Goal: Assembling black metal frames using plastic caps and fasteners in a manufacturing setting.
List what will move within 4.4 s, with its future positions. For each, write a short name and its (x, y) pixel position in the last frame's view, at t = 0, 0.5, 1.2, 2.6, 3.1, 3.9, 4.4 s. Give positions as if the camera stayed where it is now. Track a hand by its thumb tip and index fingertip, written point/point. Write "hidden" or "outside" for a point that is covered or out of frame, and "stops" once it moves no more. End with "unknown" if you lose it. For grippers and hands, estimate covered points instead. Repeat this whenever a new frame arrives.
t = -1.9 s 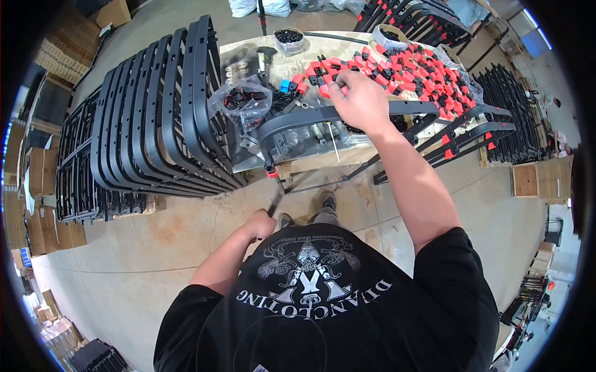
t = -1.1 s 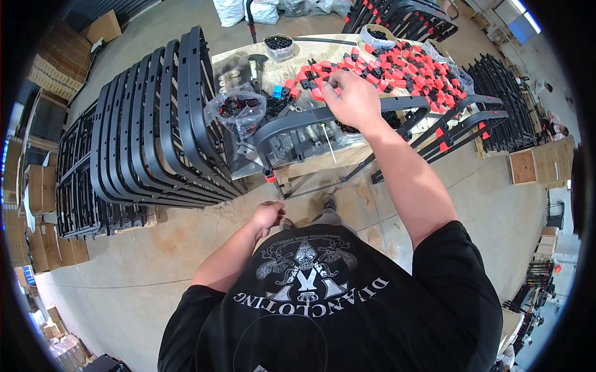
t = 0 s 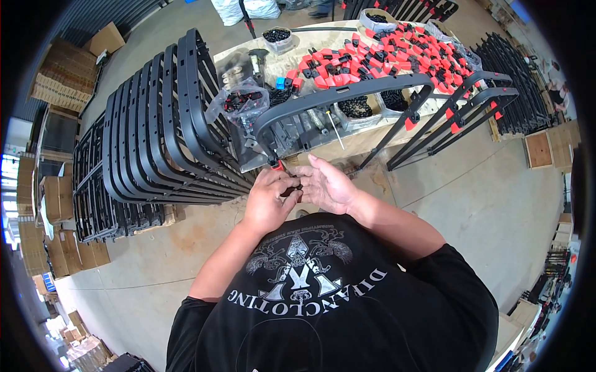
small black fastener: (290, 191) (293, 181) (278, 164) hidden hidden hidden hidden
left hand: (298, 194)/(296, 184) (290, 188)/(287, 182) (271, 165)/(265, 171) stops
right hand: (310, 155)/(286, 172) (298, 177)/(292, 180) (280, 163)/(279, 160) (280, 150)/(278, 166) (276, 156)/(275, 160) (281, 148)/(286, 156) (321, 131)/(328, 120)

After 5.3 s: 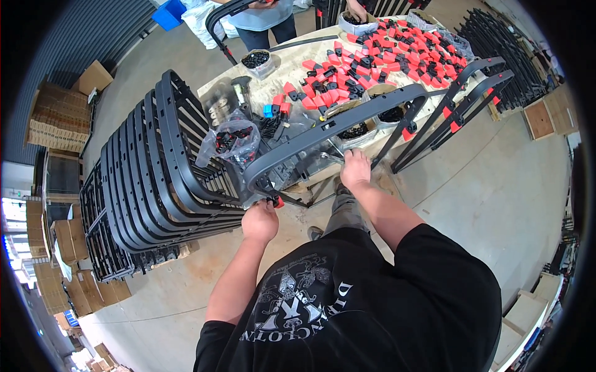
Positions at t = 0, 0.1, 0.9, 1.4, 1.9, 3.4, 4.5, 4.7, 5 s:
yellow-and-black handled screwdriver: (330, 140) (331, 142) (301, 220) (265, 240) (267, 234) (254, 211) (265, 238) stops
metal socket wrench: hidden hidden (342, 221) (361, 203) (385, 200) (348, 225) (288, 202) (287, 209) (293, 224)
left hand: (271, 203)/(267, 208) (270, 203)/(267, 208) (283, 210)/(281, 203) (249, 213)/(243, 213) (253, 204)/(246, 207) (263, 205)/(256, 202) (265, 202)/(259, 202) stops
right hand: (345, 164)/(347, 155) (345, 165)/(346, 156) (342, 231)/(343, 222) (363, 211)/(365, 202) (385, 210)/(393, 205) (352, 233)/(362, 229) (292, 206)/(296, 193) (292, 213)/(296, 202) (286, 214)/(288, 213)

